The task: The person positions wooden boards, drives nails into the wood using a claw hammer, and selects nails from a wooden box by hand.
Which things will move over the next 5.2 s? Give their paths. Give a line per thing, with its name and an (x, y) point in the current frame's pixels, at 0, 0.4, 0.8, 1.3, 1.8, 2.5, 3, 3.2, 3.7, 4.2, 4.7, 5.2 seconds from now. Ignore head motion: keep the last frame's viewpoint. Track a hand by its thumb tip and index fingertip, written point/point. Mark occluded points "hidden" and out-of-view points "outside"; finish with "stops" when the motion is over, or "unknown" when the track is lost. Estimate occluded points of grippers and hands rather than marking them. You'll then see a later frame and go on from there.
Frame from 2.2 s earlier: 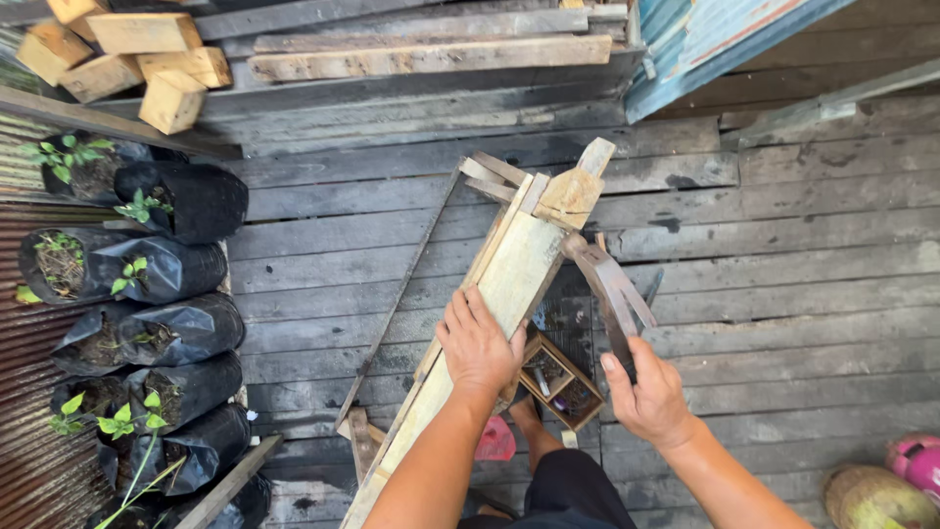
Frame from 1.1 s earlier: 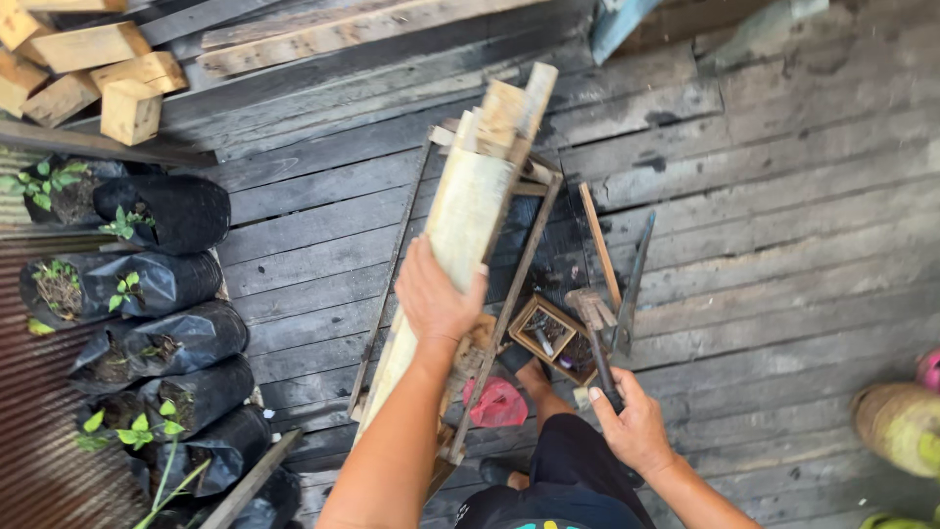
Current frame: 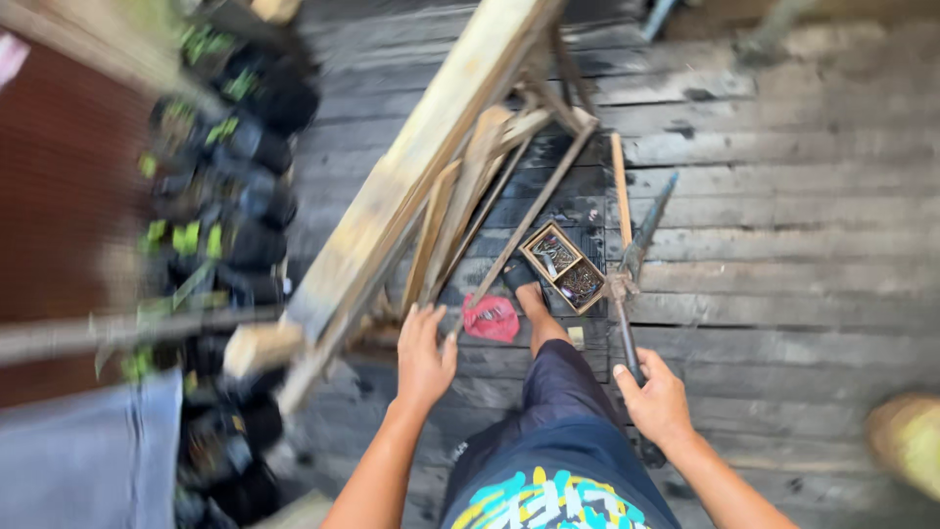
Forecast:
claw hammer: (627, 338) (612, 315) (615, 302) (607, 287) (475, 258) (426, 212) (435, 220) (438, 215) (457, 252) (535, 351) (562, 380) (578, 375)
wooden frame with pale top board: (416, 169) (416, 169) (416, 169) (416, 169) (382, 185) (348, 174) (330, 175) (320, 174) (301, 177) (276, 212) stops
left hand: (448, 334)/(438, 308) (456, 443)/(439, 426) (473, 397)/(450, 385) (431, 298)/(390, 276) (398, 260)/(340, 224) (391, 257)/(342, 223) (391, 254)/(343, 222) (390, 254)/(344, 223) (389, 254)/(340, 219) (378, 262)/(338, 214) (388, 310)/(352, 267) (460, 411)/(455, 401)
right hand: (619, 366)/(631, 349) (624, 355)/(628, 335) (640, 339)/(640, 313) (627, 325)/(622, 312) (487, 290)/(492, 275) (436, 252)/(446, 234) (443, 252)/(451, 232) (446, 254)/(455, 239) (460, 288)/(469, 275) (538, 385)/(551, 370) (564, 419)/(575, 398) (589, 416)/(593, 383)

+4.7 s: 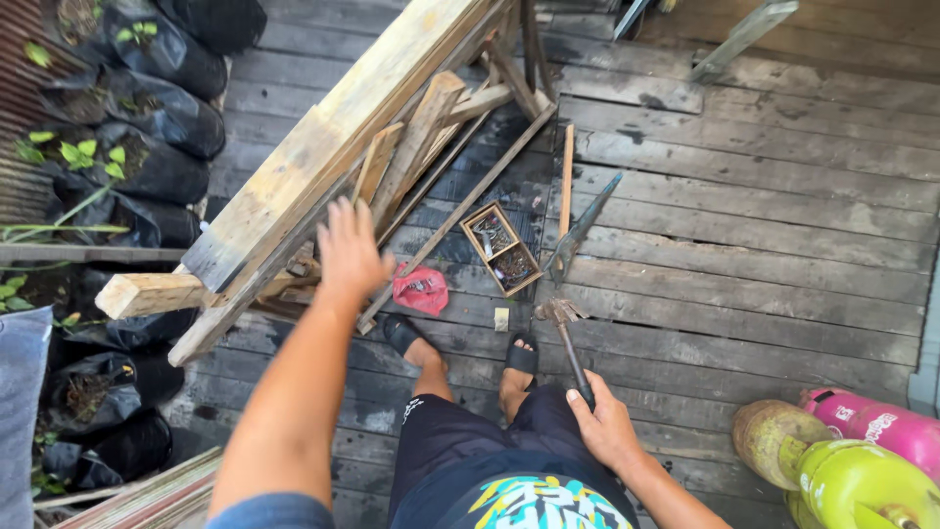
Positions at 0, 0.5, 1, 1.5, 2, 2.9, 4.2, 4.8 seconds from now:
claw hammer: (570, 353) (588, 349) (586, 332) (593, 356) (642, 256) (614, 235) (454, 131) (363, 21)
wooden frame with pale top board: (341, 129) (341, 129) (341, 129) (341, 129) (341, 129) (341, 129) outside (317, 33)
left hand: (390, 257)/(356, 202) (456, 373)/(449, 362) (480, 497)/(452, 490) (556, 527)/(524, 528) (534, 426)/(504, 427) (455, 389)/(434, 392) (371, 130)/(310, 98) (367, 130)/(310, 110)
right hand: (571, 391)/(579, 371) (595, 390)/(600, 358) (607, 370)/(600, 336) (624, 386)/(606, 356) (673, 295)/(661, 270) (634, 268)/(629, 253) (462, 153)/(472, 150) (382, 62)/(375, 25)

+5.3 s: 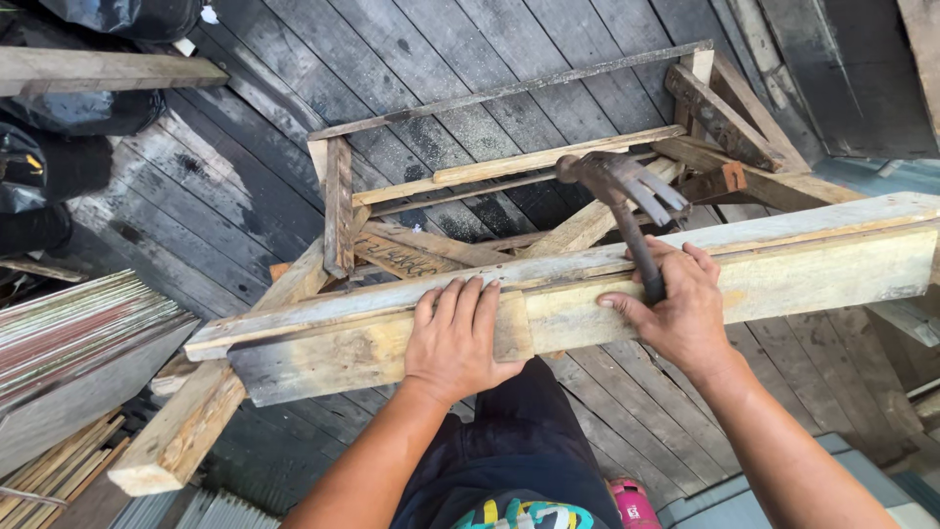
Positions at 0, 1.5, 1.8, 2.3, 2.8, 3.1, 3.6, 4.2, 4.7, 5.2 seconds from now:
claw hammer: (629, 223) (607, 234) (603, 233) (606, 230) stops
wooden frame with pale top board: (576, 306) (614, 312) (612, 322) (616, 327) (607, 325) (612, 325) (617, 328) (613, 328) (595, 324) (603, 331)
left hand: (520, 363)/(491, 284) (520, 357)/(500, 279) (521, 358)/(501, 279) (520, 355)/(503, 276) (518, 355)/(499, 273) (520, 356)/(501, 273) (522, 356)/(506, 274) (525, 355)/(502, 277) (520, 356)/(499, 284) (518, 358)/(511, 280)

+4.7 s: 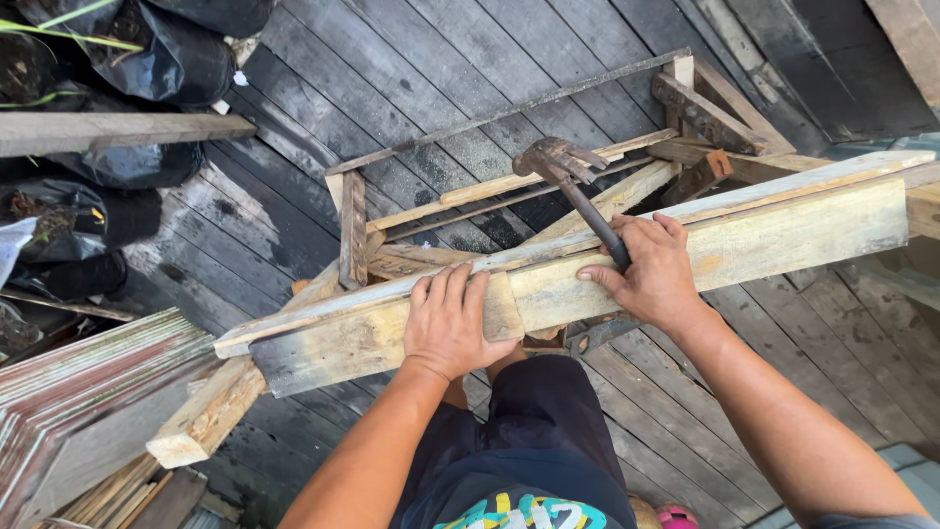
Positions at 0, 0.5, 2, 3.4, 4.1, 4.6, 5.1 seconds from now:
claw hammer: (586, 207) (580, 205) (578, 195) (588, 194) (597, 191) (639, 163) (637, 162)
wooden frame with pale top board: (562, 288) (561, 280) (557, 260) (569, 273) (566, 261) (597, 236) (611, 214)
left hand: (511, 339)/(482, 270) (510, 341)/(493, 265) (523, 328)/(505, 253) (461, 331)/(436, 269) (467, 345)/(434, 276) (431, 313)/(415, 268) (429, 292)/(436, 245)
right hand: (581, 278)/(613, 251) (577, 275)/(608, 241) (572, 265)/(605, 241) (579, 269)/(610, 246) (587, 260)/(612, 227) (626, 225)/(653, 217) (623, 220)/(642, 190)

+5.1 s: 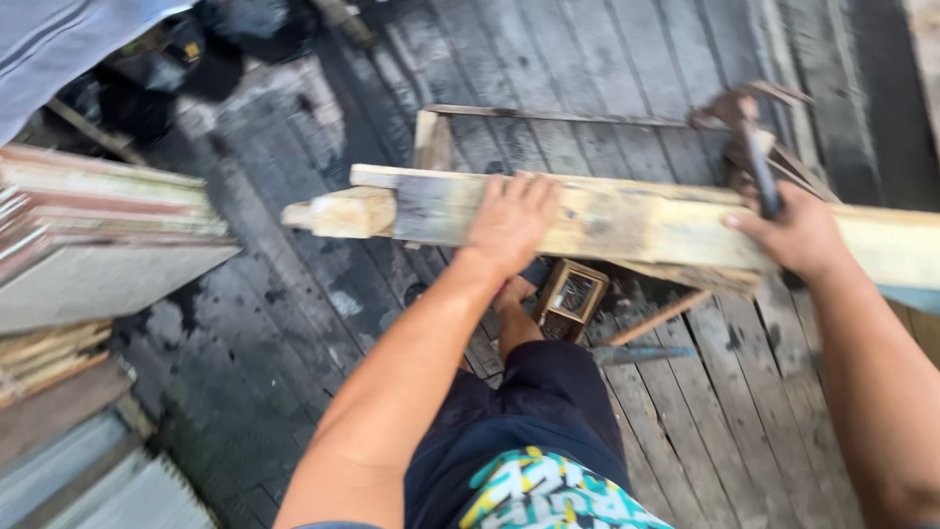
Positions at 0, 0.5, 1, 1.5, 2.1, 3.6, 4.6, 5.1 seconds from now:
claw hammer: (759, 169) (789, 140) (774, 332) (852, 361) (737, 375) (546, 393) (502, 349) (509, 355)
wooden frame with pale top board: (702, 228) (669, 223) (635, 183) stops
left hand: (527, 226)/(551, 181) (563, 255)/(568, 165) (664, 265)/(740, 214) (669, 257)/(742, 222) (671, 277)/(750, 227) (528, 338)/(535, 321) (594, 265)/(592, 267) (593, 270)/(590, 271)
right hand: (729, 221)/(752, 202) (739, 197)/(759, 193) (726, 346)/(735, 346) (798, 354)/(794, 359) (696, 375)/(689, 379) (528, 387)/(524, 386) (476, 352)/(476, 359) (484, 357)/(481, 363)

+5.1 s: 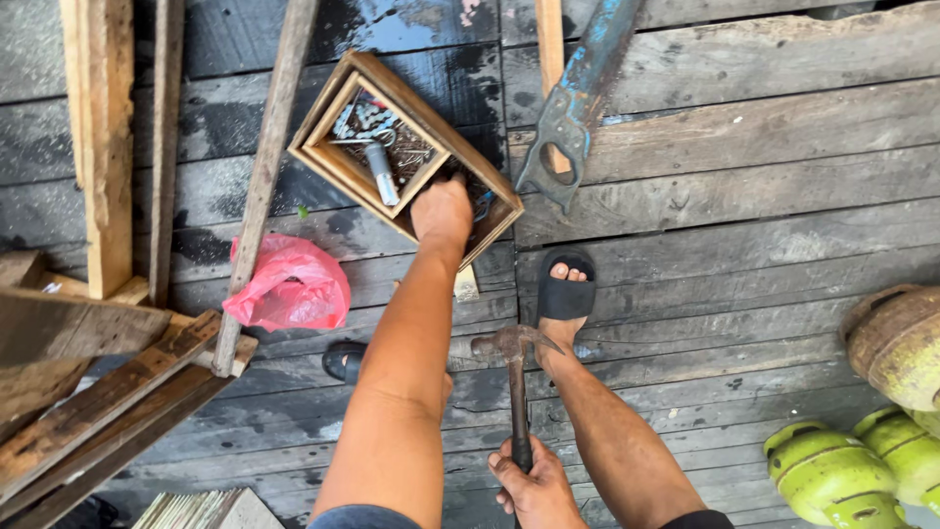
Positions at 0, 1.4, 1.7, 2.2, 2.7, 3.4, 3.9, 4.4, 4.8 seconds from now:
claw hammer: (519, 400) (518, 395) (521, 392) (524, 387) (533, 401) (606, 467) outside outside outside
small metal nails: hidden hidden hidden hidden (484, 279) outside outside hidden hidden
left hand: (452, 191)/(460, 191) (467, 168)/(472, 161) (469, 169)/(470, 172) (473, 178)/(470, 167) (463, 270)/(476, 265) outside outside outside outside
right hand: (493, 459)/(504, 460) (493, 449)/(504, 450) (495, 445)/(507, 448) (502, 443)/(507, 443) (506, 440)/(517, 439) outside/(614, 520) outside outside outside

